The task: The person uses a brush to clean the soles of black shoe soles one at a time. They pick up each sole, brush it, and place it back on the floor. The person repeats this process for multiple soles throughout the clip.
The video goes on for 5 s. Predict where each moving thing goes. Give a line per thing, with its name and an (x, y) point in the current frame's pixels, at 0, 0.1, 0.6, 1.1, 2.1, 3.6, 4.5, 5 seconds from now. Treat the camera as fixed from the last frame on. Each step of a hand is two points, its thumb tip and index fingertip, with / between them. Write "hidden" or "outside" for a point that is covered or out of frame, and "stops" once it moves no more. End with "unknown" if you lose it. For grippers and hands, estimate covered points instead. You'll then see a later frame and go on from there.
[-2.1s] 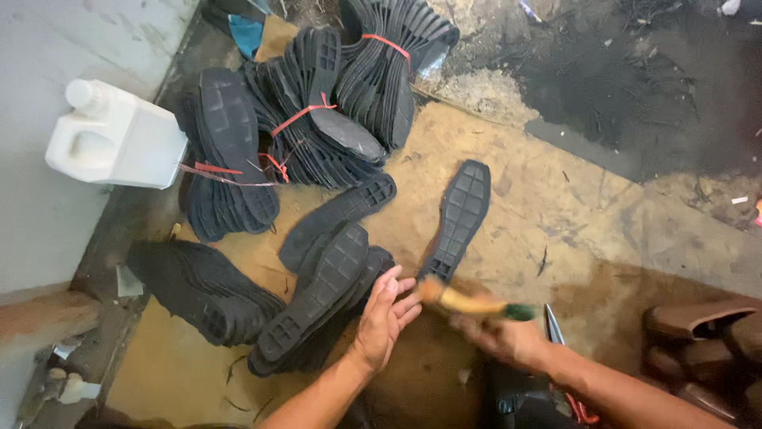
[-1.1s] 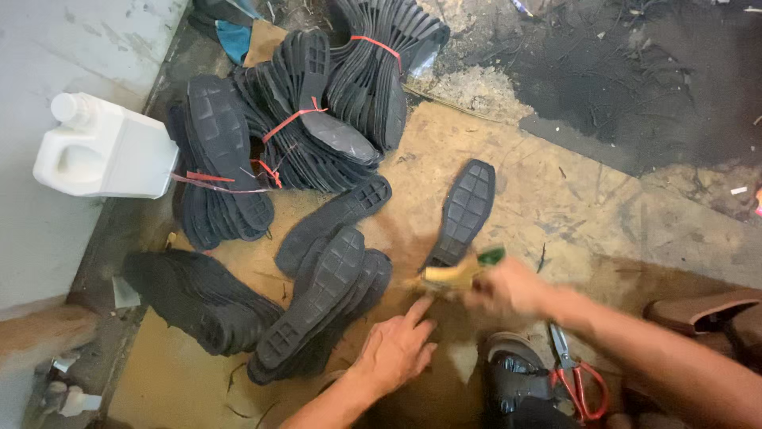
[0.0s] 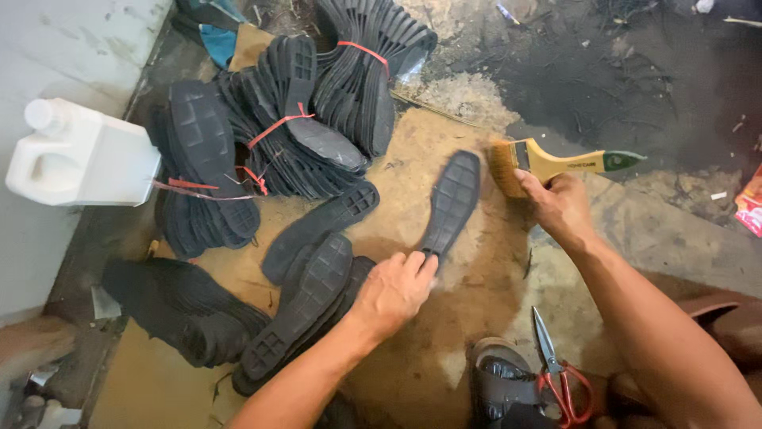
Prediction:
yellow paintbrush with green tip: (554, 164) (554, 164) (568, 162) (437, 248) (451, 340) (547, 146) (419, 302) (552, 144)
black rubber shoe sole: (448, 214) (462, 202) (464, 209) (444, 218) (443, 220) (433, 251) (306, 297) (306, 297)
black rubber shoe sole: (319, 223) (319, 223) (319, 223) (319, 223) (319, 223) (319, 223) (319, 223) (302, 232)
left hand: (435, 280)/(437, 249) (438, 257)/(438, 229) (415, 295)/(412, 260) (412, 340)/(413, 318) (425, 290)/(420, 259) (388, 297)/(393, 278) (256, 345)/(248, 320) (368, 240)/(380, 203)
right hand: (522, 175)/(525, 186) (522, 174)/(526, 188) (541, 168)/(542, 174) (451, 253)/(459, 246) (435, 368)/(439, 353) (506, 180)/(510, 170) (433, 311)/(428, 297) (532, 165)/(525, 157)

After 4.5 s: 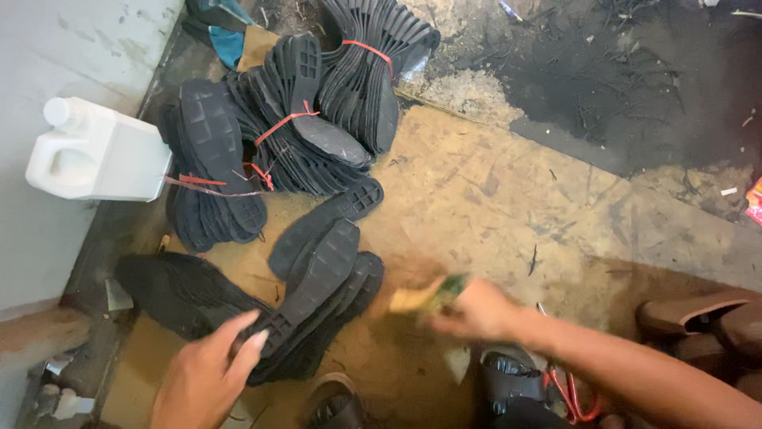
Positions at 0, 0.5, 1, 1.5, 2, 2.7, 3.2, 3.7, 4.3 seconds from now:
yellow paintbrush with green tip: (423, 298) (557, 140) (669, 122) (605, 125) (454, 282) (555, 156) (451, 309) (480, 277) (475, 281)
black rubber shoe sole: (324, 218) (307, 228) (367, 217) (443, 203) (451, 239) stops
left hand: (261, 338)/(254, 314) (372, 236)/(384, 199) (368, 194)/(364, 190) (394, 265)/(385, 241) (421, 347)/(426, 323) (421, 339)/(417, 308) (384, 303)/(393, 282) (379, 300)/(390, 280) (422, 336)/(419, 313)
right hand: (436, 307)/(432, 293) (536, 161)/(530, 154) (631, 167)/(641, 141) (572, 151)/(578, 138) (479, 279)/(470, 263) (512, 179)/(522, 198) (458, 316)/(463, 311) (464, 320)/(482, 332) (465, 320)/(463, 314)

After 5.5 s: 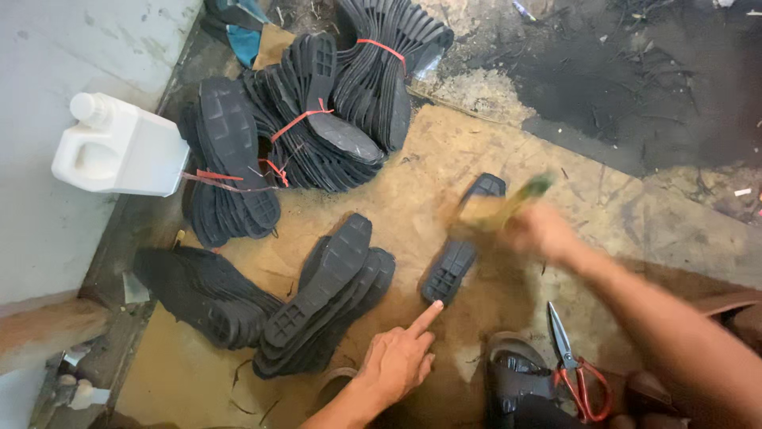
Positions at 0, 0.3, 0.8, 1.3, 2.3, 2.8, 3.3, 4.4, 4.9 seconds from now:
yellow paintbrush with green tip: (494, 210) (570, 170) (585, 184) (605, 180) (481, 276) (471, 325) (442, 370) (463, 248) (483, 202)
black rubber shoe sole: (463, 241) (467, 235) (492, 222) (455, 226) (455, 226) (455, 226) (452, 214) (444, 248) (444, 251)
left hand: (428, 361)/(421, 352) (441, 334)/(443, 306) (439, 258)/(447, 226) (423, 303)/(422, 278) (408, 291)/(411, 270) (413, 285)/(420, 267) (440, 279)/(454, 254) (410, 305)/(407, 286) (409, 307)/(407, 288)
right hand: (503, 245)/(509, 239) (546, 183)/(555, 193) (549, 192)/(559, 210) (570, 185)/(570, 188) (482, 303)/(499, 306) (482, 341)/(498, 336) (459, 394)/(456, 380) (479, 255)/(481, 249) (493, 221)/(483, 206)

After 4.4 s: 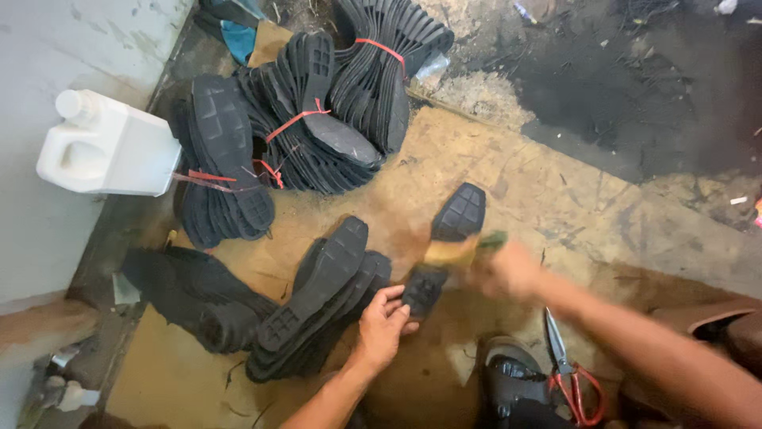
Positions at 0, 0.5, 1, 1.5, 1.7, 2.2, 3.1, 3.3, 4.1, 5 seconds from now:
yellow paintbrush with green tip: (460, 251) (481, 205) (602, 166) (604, 178) stops
black rubber shoe sole: (441, 250) (441, 254) (436, 260) (312, 265) (317, 258) (341, 274) (367, 315) (371, 315) hidden hidden
loose stack of black soles: (321, 309) (321, 309) (321, 309) (321, 309) (323, 300) (340, 304) (363, 332) (363, 336) (377, 268) (386, 260)
left hand: (405, 307)/(403, 288) (404, 310)/(403, 290) (397, 309)/(402, 288) (289, 309)/(274, 289) (317, 280)/(295, 272) (334, 297)/(310, 273) (366, 351)/(338, 308) (371, 352)/(355, 303) (389, 293)/(363, 245) (380, 279)/(365, 240)
right hand: (476, 259)/(478, 253) (491, 224)/(481, 209) (565, 188)/(575, 194) (575, 190)/(589, 209) (575, 188)/(586, 196) (573, 186)/(586, 197) (571, 189)/(580, 199) (571, 189)/(580, 200) (570, 189)/(582, 213) (572, 189)/(580, 206)

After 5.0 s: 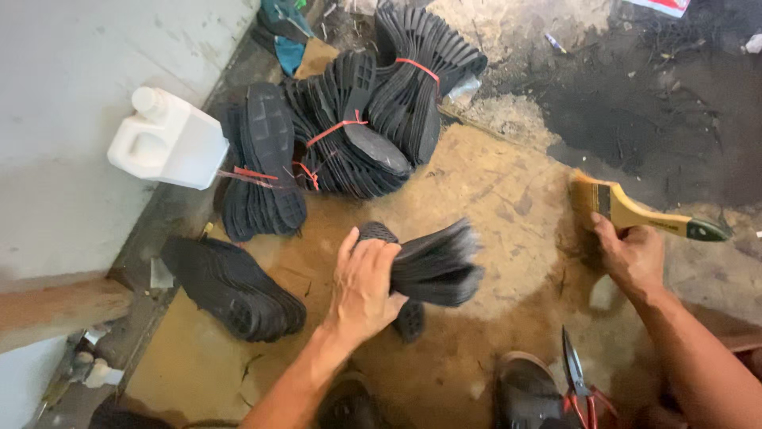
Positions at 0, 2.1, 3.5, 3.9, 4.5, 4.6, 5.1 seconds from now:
yellow paintbrush with green tip: (631, 211) hidden (584, 180) (619, 190) (635, 208) (633, 207) (632, 201)
loose stack of black soles: (417, 268) (190, 407) (138, 420) (152, 387) stops
stack of black soles with loose red string: (262, 166) (262, 166) (262, 166) (262, 166) (269, 159) (274, 182) (319, 242)
left hand: (403, 290)/(393, 250) (196, 393)/(226, 384) outside/(233, 396) (220, 269)/(210, 243) (285, 175)/(267, 161) (292, 205)/(275, 180) (336, 249)/(290, 232)

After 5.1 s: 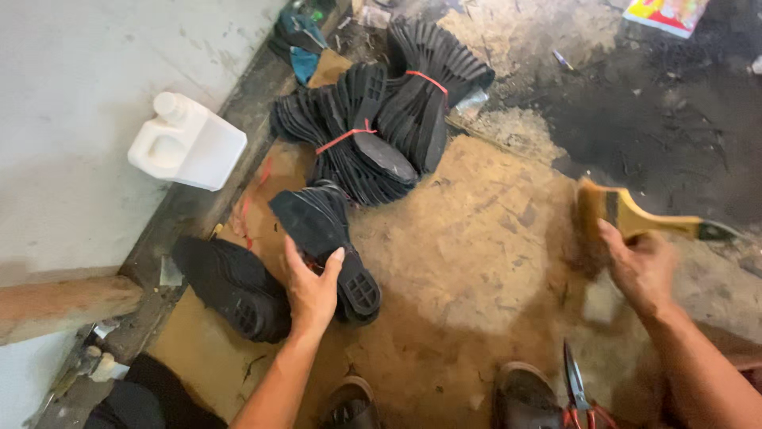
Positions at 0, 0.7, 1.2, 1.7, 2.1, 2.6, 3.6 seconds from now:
yellow paintbrush with green tip: (637, 217) (610, 143) (681, 189) (567, 252) (607, 186) (556, 102) (586, 209)
black rubber shoe sole: (324, 250) (326, 250) (323, 250) (312, 247) (316, 259) (390, 240) (483, 278)
left hand: (342, 256)/(298, 237) (384, 306)/(370, 278) (369, 315)/(378, 293) (391, 313)/(384, 277) (356, 304)/(363, 283) (380, 343)/(388, 323) (431, 380)/(451, 348)
right hand: (596, 229)/(598, 236) (583, 175)/(586, 163) (638, 216)/(642, 198) (560, 274)/(563, 253) (576, 214)/(577, 208) (525, 125)/(531, 133) (558, 246)/(554, 243)

